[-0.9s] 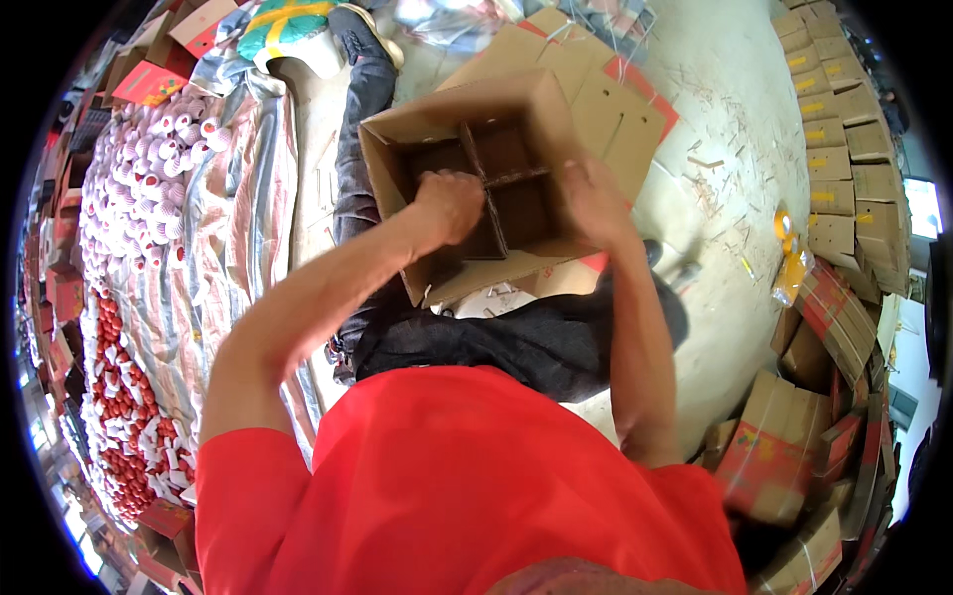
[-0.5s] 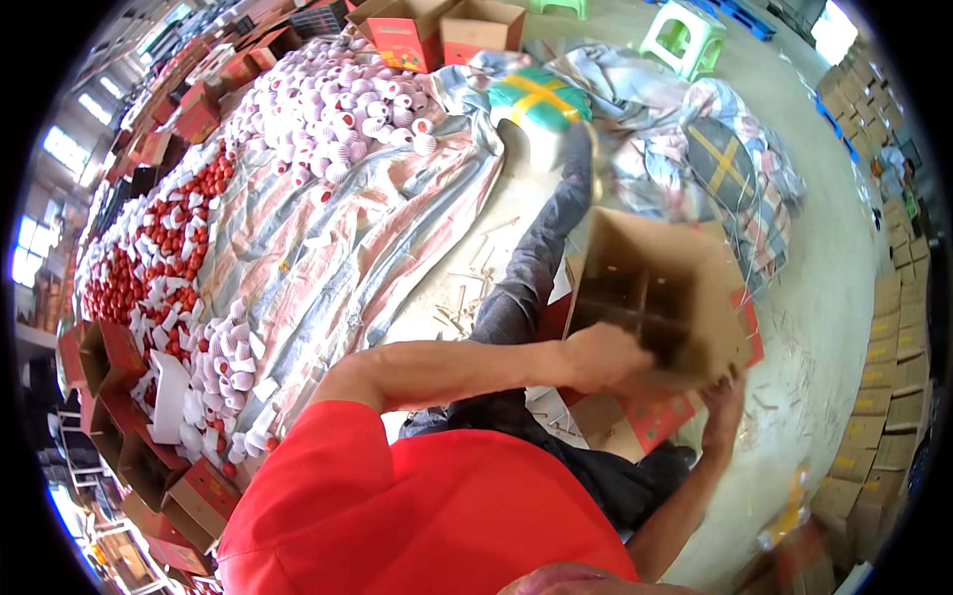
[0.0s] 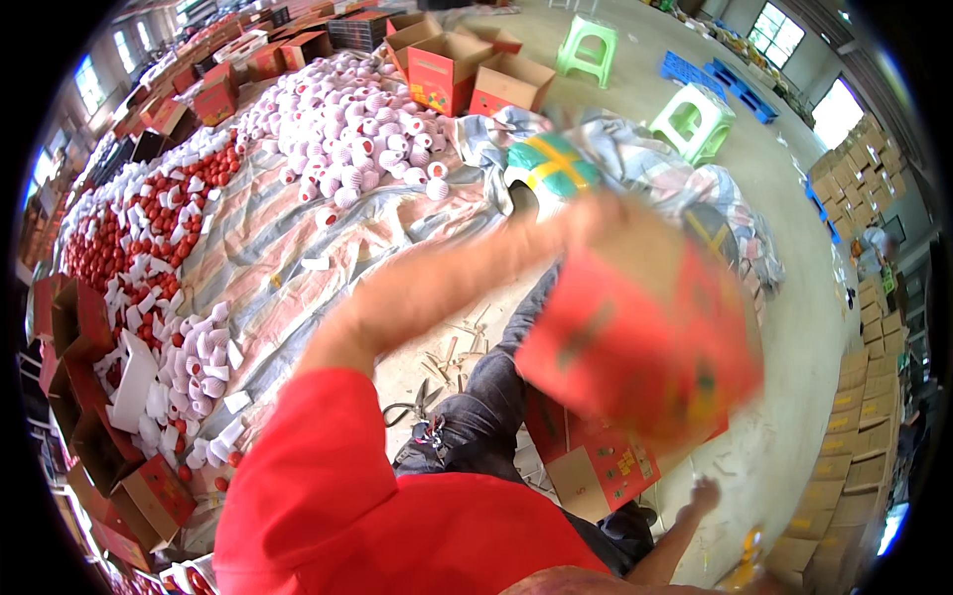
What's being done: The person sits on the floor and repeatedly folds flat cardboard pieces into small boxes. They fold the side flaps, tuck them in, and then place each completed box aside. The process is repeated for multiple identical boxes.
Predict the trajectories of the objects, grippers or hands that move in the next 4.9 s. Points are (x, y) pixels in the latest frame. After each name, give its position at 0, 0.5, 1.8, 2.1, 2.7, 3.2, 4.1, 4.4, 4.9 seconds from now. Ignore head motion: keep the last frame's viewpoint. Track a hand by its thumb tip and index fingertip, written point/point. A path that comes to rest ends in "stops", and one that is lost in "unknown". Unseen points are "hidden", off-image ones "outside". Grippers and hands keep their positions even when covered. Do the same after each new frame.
assembled red cardboard box: (640, 327) (423, 54) stops
red and brown carton blank: (603, 454) (626, 395) (763, 360) (715, 454) (711, 463) (705, 457) (663, 349) (666, 333) (708, 354)
left hand: (636, 217)/(645, 221) (495, 209)/(498, 208) (605, 338)/(599, 333) (620, 404)/(644, 375) (631, 496)/(694, 499) (733, 472)/(727, 441) (768, 391)/(748, 370) (750, 401)/(742, 386) (681, 388)/(711, 388)
right hand: (714, 482)/(710, 481) (648, 460)/(650, 458) (745, 484)/(744, 471) (799, 526)/(803, 502) (810, 490)/(801, 469) (816, 485)/(819, 479) (735, 345)/(729, 344) (701, 364)/(701, 358) (691, 374)/(701, 344)

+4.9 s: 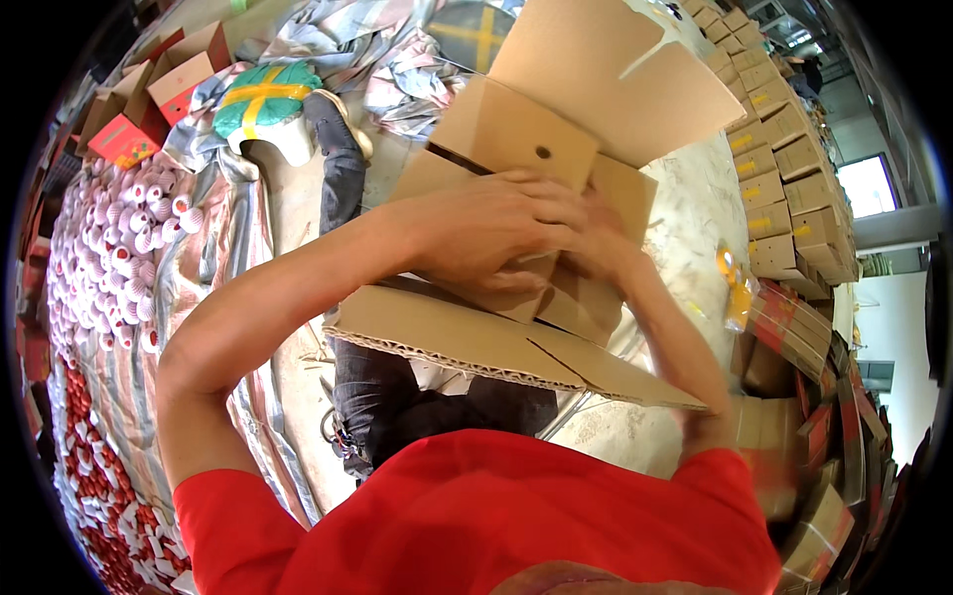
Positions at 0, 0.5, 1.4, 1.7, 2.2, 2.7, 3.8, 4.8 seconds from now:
red and brown carton blank: (529, 223) (506, 218) (510, 209) (507, 208) (511, 209) (520, 226) (510, 230) (449, 328)
left hand: (530, 270)/(572, 242) (456, 246)/(482, 193) (493, 216)/(512, 145) (480, 222)/(513, 195) (393, 239)/(405, 223) (396, 288)/(415, 243) (438, 219)/(445, 212) (402, 414)/(404, 368)
right hand: (540, 230)/(529, 186) (574, 234)/(574, 217) (516, 211)/(523, 178) (505, 213)/(504, 182) (554, 225)/(576, 207) (551, 240)/(579, 207) (590, 245)/(641, 221) (531, 356)/(527, 349)

